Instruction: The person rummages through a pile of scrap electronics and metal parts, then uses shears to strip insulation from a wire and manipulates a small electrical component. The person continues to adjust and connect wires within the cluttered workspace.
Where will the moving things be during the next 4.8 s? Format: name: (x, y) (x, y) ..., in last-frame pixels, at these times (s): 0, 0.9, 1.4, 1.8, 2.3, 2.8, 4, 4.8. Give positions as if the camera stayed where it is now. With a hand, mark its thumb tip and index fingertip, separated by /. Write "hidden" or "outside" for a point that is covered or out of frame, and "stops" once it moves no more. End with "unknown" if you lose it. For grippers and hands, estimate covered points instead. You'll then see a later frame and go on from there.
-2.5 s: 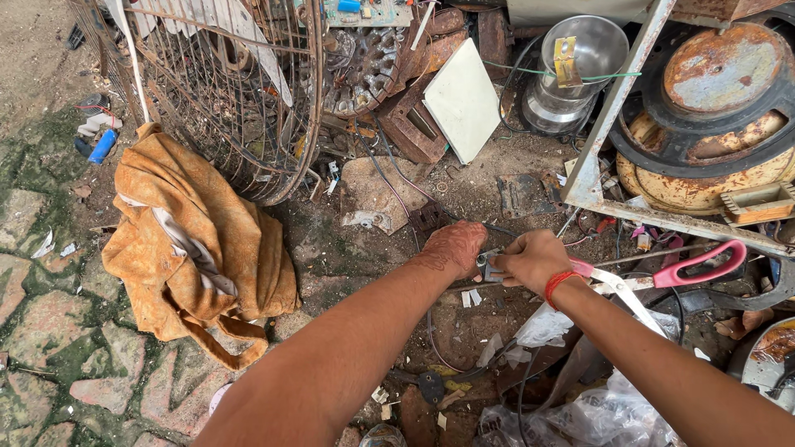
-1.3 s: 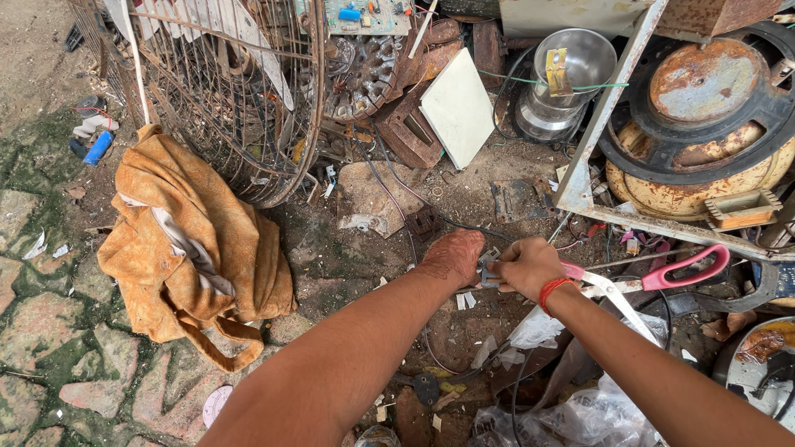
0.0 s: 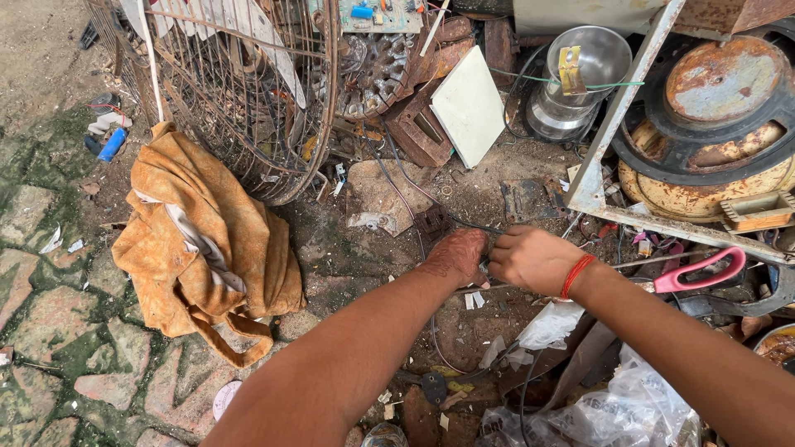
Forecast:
E-shaped metal plate: hidden (499, 273) (498, 273) (502, 265) (509, 253) (501, 264) hidden (507, 272)
right hand: (513, 270)/(508, 268) (499, 263)/(505, 266) (501, 264)/(506, 262) (499, 258)/(501, 255) (507, 259)/(503, 243) (509, 264)/(500, 255) (516, 267)/(497, 264) (504, 266)/(510, 264)

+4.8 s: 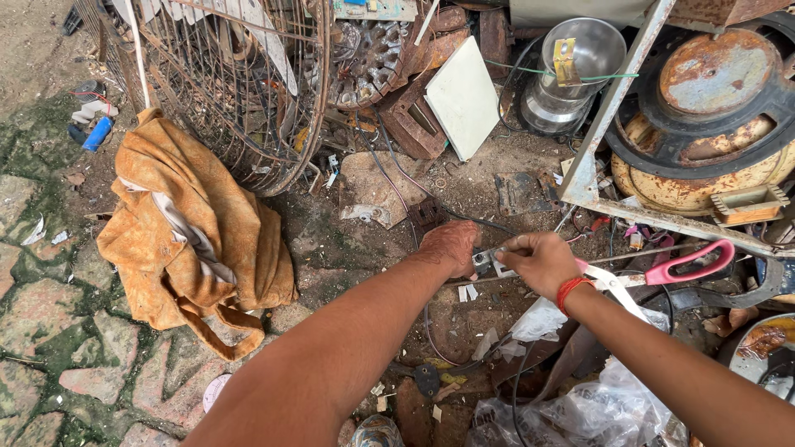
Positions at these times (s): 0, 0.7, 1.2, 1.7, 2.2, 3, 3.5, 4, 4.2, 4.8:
small electrical switch component: (481, 260) (480, 261) (480, 262) (480, 262) (479, 262) (484, 264) (492, 268) (497, 270) (495, 270) (490, 268)
left hand: (474, 279)/(475, 247) (473, 279)/(466, 253) (474, 279)/(471, 250) (473, 279)/(469, 252) (473, 282)/(468, 249) (476, 285)/(475, 249) (479, 264)/(482, 244) (486, 253)/(487, 245) (488, 256)/(487, 245) (472, 274)/(476, 251)

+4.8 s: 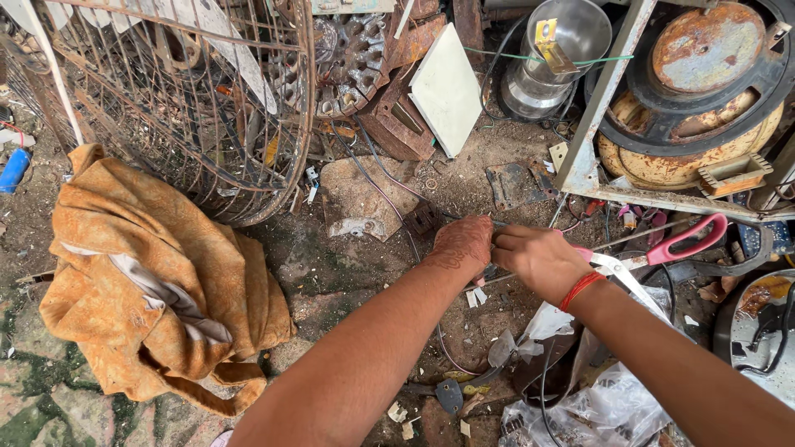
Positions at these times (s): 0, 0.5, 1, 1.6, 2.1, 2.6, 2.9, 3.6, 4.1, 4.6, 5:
left hand: (476, 275)/(474, 250) (477, 252)/(479, 240) (479, 262)/(479, 241) (480, 262)/(478, 242) (482, 257)/(481, 239) (477, 261)/(479, 245) (477, 271)/(479, 249) (478, 251)/(476, 242) (478, 266)/(476, 242) stops

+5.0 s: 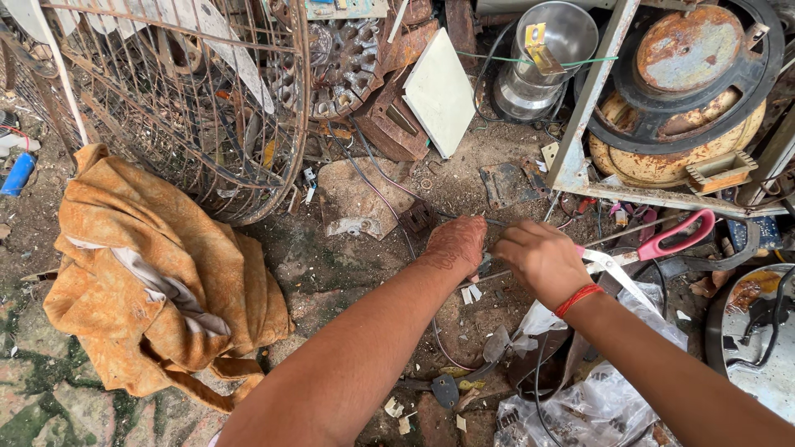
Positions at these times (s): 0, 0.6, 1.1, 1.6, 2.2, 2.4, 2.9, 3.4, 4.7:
left hand: (471, 261)/(471, 244) (470, 266)/(471, 239) (471, 262)/(471, 243) (469, 266)/(468, 246) (472, 267)/(471, 247) (472, 263)/(473, 245) (474, 267)/(475, 237) (471, 262)/(473, 242) (462, 290)/(491, 225)
right hand: (508, 261)/(499, 249) (491, 261)/(492, 252) (499, 259)/(486, 246) (489, 260)/(491, 248) (492, 262)/(490, 251) (499, 260)/(492, 247) (507, 260)/(501, 248) (524, 237)/(515, 235) (502, 301)/(501, 278)

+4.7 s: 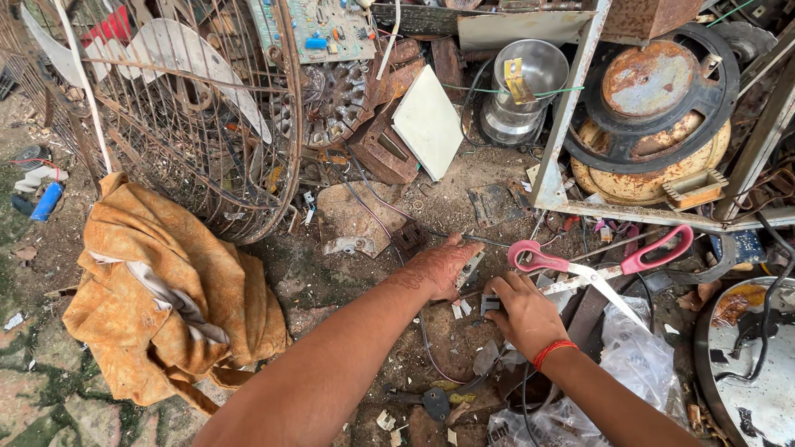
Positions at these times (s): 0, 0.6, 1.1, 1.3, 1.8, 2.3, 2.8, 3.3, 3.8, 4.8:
E-shaped metal plate: (491, 303) (490, 274) (476, 284) (476, 282) hidden hidden hidden hidden hidden (479, 288)
left hand: (454, 304)/(480, 241) (468, 303)/(478, 247) stops
right hand: (491, 314)/(490, 291) (491, 287)/(498, 275) (472, 289)/(480, 284) (475, 287)/(482, 281) (475, 286)/(479, 277) (478, 288)/(480, 286) (474, 286)/(476, 281) (474, 285)/(476, 280) (475, 286)/(475, 281) (477, 283)/(477, 288)

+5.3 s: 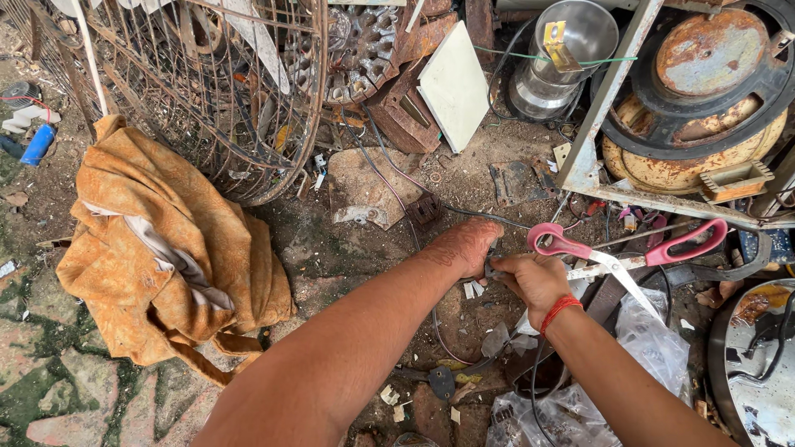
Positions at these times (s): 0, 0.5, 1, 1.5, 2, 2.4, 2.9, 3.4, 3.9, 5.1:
E-shaped metal plate: (492, 268) (494, 268) (499, 267) (504, 265) (509, 272) (505, 275) (501, 277) (498, 273) (497, 275) (505, 275)
left hand: (481, 284)/(497, 235) (482, 284)/(494, 240) (479, 283)/(498, 235) (487, 278)/(493, 230) (484, 265)/(465, 250) (482, 269)/(461, 253) (482, 278)/(479, 246) (483, 283)/(496, 254) (482, 282)/(490, 254) (481, 281)/(490, 251)
right hand: (497, 263)/(495, 261) (499, 259)/(502, 261) (496, 265)/(503, 262) (506, 264)/(505, 266) (511, 269)/(513, 271) (507, 274)/(509, 273) (504, 274)/(507, 272) (499, 274)/(501, 274) (519, 281)/(506, 273) (505, 273)/(509, 270)

